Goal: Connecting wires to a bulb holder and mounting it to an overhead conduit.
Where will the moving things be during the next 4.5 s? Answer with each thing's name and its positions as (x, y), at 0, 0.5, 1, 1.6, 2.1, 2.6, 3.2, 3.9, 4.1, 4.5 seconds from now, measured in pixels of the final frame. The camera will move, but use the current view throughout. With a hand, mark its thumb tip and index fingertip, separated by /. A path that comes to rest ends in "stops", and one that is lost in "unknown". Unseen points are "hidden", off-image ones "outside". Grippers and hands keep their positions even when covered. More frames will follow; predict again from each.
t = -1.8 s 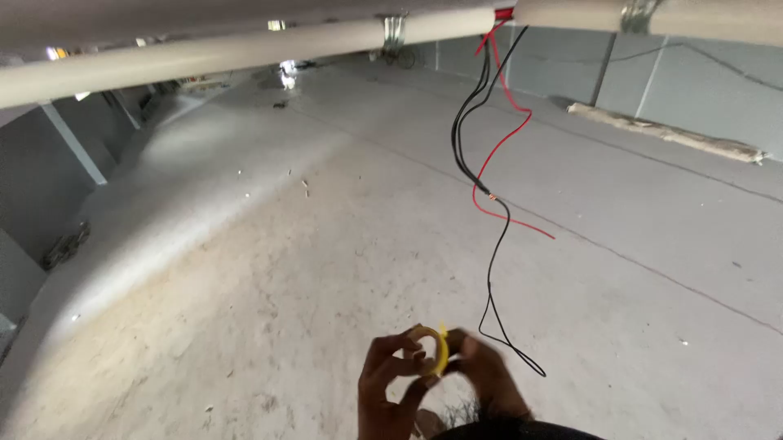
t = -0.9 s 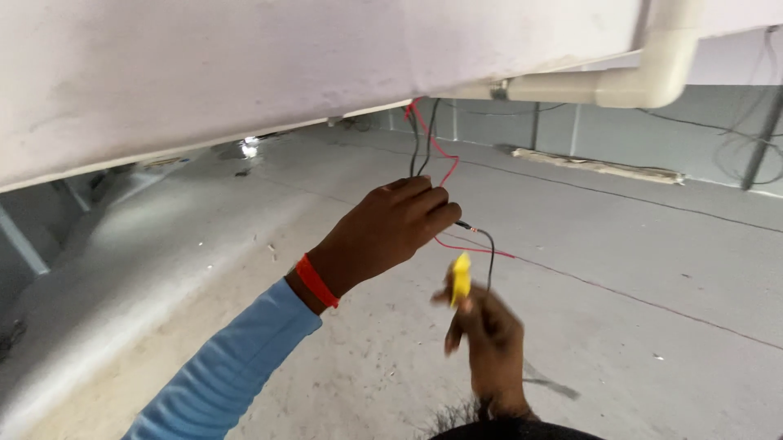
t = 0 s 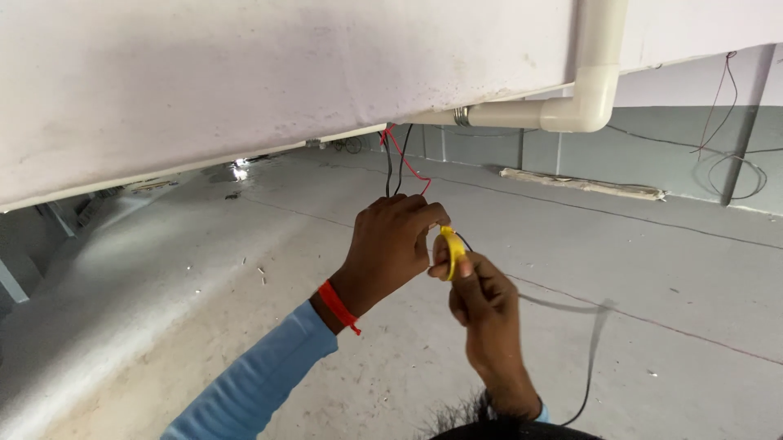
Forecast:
yellow insulation tape roll: (450, 253) (445, 210) (442, 197) (440, 187) (435, 228) (448, 199) (445, 225) (441, 243) (453, 218) (439, 236)
black electrical wire: (466, 244) (451, 244) (488, 216) (469, 223) (469, 242) (500, 200) (419, 225) (471, 242) (471, 234) (443, 262)
left hand: (425, 226)/(439, 225) (439, 215)/(424, 226) (434, 210)/(423, 212) (435, 212)/(416, 219) (436, 203)/(417, 212) (422, 215)/(424, 218) (438, 204)/(420, 224) (425, 222)/(426, 222) (429, 234)/(424, 224) (437, 226)/(417, 233)
right hand: (464, 263)/(443, 260) (465, 285)/(477, 262) (444, 224)/(453, 203) (499, 243)/(459, 218) (440, 235)/(438, 232) (519, 219)/(464, 204) (434, 241)/(454, 223) (468, 248)/(448, 264) (508, 235)/(458, 224) (424, 280)/(461, 225)

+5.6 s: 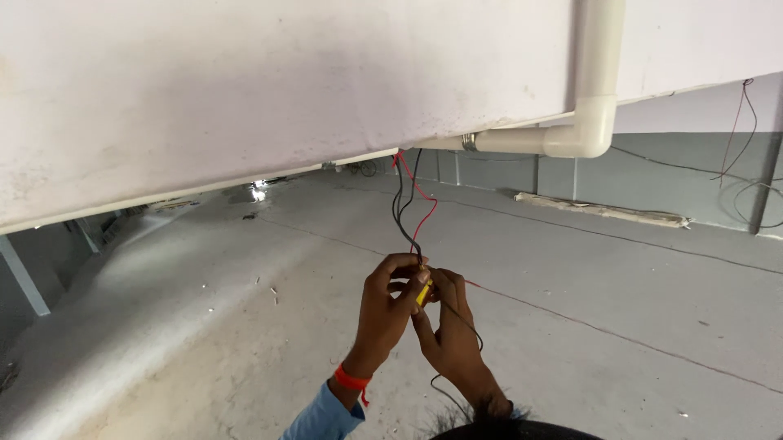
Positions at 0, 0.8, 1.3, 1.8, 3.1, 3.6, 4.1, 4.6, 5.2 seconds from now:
yellow insulation tape roll: (423, 292) (446, 348) (457, 376) (448, 326) hidden hidden (474, 373) hidden hidden
black electrical wire: (433, 287) (417, 278) (407, 272) (405, 278) (425, 306) (427, 312) (427, 312) (433, 308) (436, 302)
red electrical wire: (426, 216) (426, 216) (426, 216) (426, 216) (418, 254) (421, 256) (422, 255) (427, 252) (434, 249)
left hand: (424, 273)/(419, 264) (387, 254)/(389, 256) (412, 281)/(412, 282) (406, 284)/(408, 276) (426, 336)/(434, 331) (432, 353)/(442, 353) (432, 355)/(439, 359) (426, 343)/(422, 322) (455, 355)/(448, 356)
right hand: (415, 308)/(426, 268) (429, 393)/(418, 376) (455, 413)/(452, 397) (434, 313)/(434, 301) (433, 372)/(424, 386) (437, 382)/(428, 386) (446, 378)/(444, 360) (445, 370)/(445, 367) (469, 369)/(467, 360)

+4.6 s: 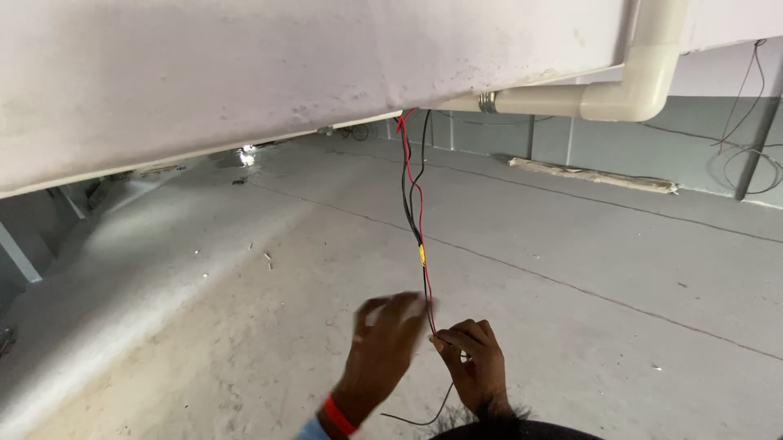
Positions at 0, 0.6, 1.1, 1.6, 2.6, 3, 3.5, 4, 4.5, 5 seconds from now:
yellow insulation tape roll: hidden hidden hidden hidden hidden hidden hidden hidden (500, 358) (473, 341)
black electrical wire: (425, 279) (428, 272) (421, 270) (447, 292) (448, 261) (443, 292) (423, 272) (460, 264) (449, 266) (444, 240)
red electrical wire: (421, 224) (426, 220) (421, 218) (428, 213) (441, 230) (455, 255) (433, 242) (447, 226) (429, 229) (443, 220)
left hand: (418, 316)/(414, 295) (447, 327)/(440, 328) (438, 322)/(440, 323) (420, 256)/(431, 253) (397, 195)/(436, 184) (426, 234)/(443, 229) (413, 216)/(416, 220) (430, 199)/(433, 207) (395, 187)/(386, 195) (390, 132)/(386, 130)
right hand: (437, 340)/(437, 337) (460, 339)/(459, 330) (464, 346)/(467, 340) (475, 346)/(474, 343) (490, 343)/(489, 348) (491, 341)/(493, 349) (495, 342)/(494, 345) (500, 333)/(495, 338) (491, 334)/(486, 341) (470, 313)/(463, 318)

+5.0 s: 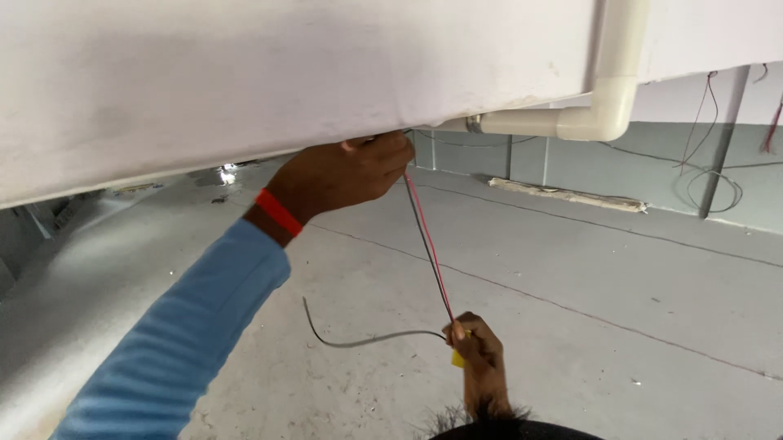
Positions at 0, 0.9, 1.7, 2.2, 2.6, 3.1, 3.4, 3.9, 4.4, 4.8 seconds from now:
yellow insulation tape roll: (459, 357) (410, 334) (447, 255) (442, 276) (465, 285) (458, 289) (442, 292) (433, 290) stops
black electrical wire: (429, 257) (394, 244) (427, 224) (417, 237) (439, 241) (427, 251) (415, 249) (405, 256) stops
red electrical wire: (428, 237) (404, 229) (431, 200) (406, 207) (417, 210) (410, 220) (409, 217) (404, 226) stops
right hand: (455, 329)/(449, 333) (408, 307)/(402, 311) (422, 234)/(436, 196) (425, 252)/(417, 247) (452, 255)/(447, 257) (440, 265)/(440, 269) (422, 268)/(416, 265) (414, 272)/(399, 271) stops

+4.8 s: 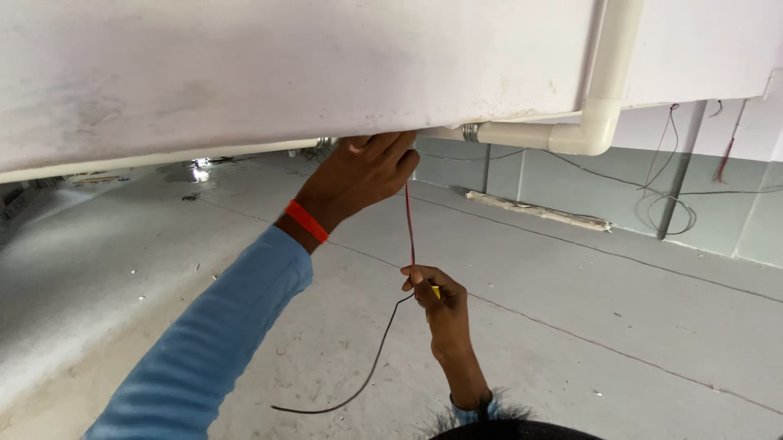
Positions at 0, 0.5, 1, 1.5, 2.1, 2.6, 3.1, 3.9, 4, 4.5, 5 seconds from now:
yellow insulation tape roll: (434, 292) (428, 307) (425, 310) (440, 318) (443, 310) (449, 358) (457, 350) (446, 345) (447, 345) (484, 327) (494, 326)
black electrical wire: (412, 254) (406, 262) (403, 262) (415, 255) (411, 252) (404, 269) (410, 264) (370, 274) (368, 276) (377, 281) (317, 278)
red electrical wire: (410, 225) (400, 226) (397, 226) (410, 226) (415, 228) (413, 242) (423, 240) (408, 229) (407, 229) (431, 223) (426, 223)
left hand: (388, 150)/(383, 159) (384, 153)/(385, 139) (368, 166)/(390, 156) (369, 162)/(398, 146) (370, 170)/(397, 155) (372, 166)/(394, 154) (373, 158)/(399, 136) (356, 201)/(362, 204) (352, 205)/(356, 212) (320, 223)/(330, 226) (318, 214)/(324, 212)
right hand: (415, 273)/(403, 273) (408, 288)/(395, 288) (406, 291)/(394, 292) (423, 295)/(417, 300) (424, 290)/(418, 300) (436, 333)/(431, 333) (440, 326)/(436, 327) (421, 326)/(422, 329) (423, 328)/(424, 328) (470, 308)/(464, 309) (476, 316)/(470, 312)

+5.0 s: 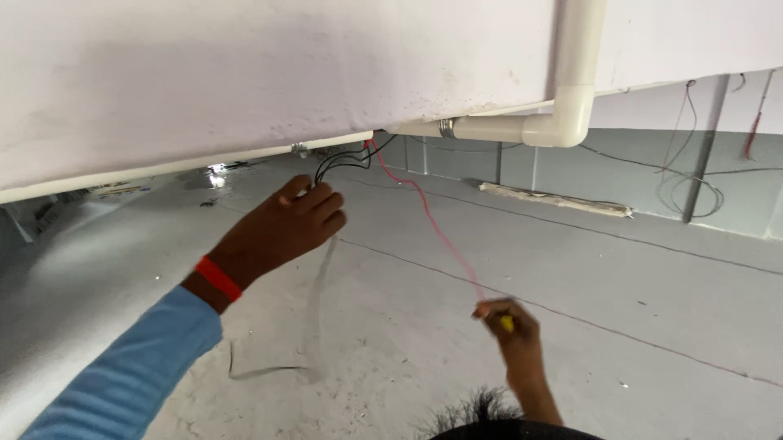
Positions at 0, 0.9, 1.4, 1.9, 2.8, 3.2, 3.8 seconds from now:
yellow insulation tape roll: (507, 323) (471, 355) (523, 333) (441, 284) (433, 308) (419, 307) (452, 343)
black electrical wire: (321, 281) (485, 252) (460, 251) (415, 244) (410, 255) (383, 224) (386, 295)
red electrical wire: (432, 220) (410, 246) (416, 246) (407, 219) (407, 231) (389, 213) (355, 206)
left hand: (318, 216)/(324, 215) (363, 153)/(389, 153) (369, 153)/(372, 160) (369, 155)/(367, 159) (389, 180)/(394, 171) (402, 284)/(406, 284) (368, 267)/(386, 256)
right hand: (488, 313)/(481, 309) (441, 342)/(441, 342) (508, 306)/(510, 290) (420, 265)/(414, 256) (426, 289)/(413, 290) (413, 289)/(402, 296) (446, 334)/(448, 326)

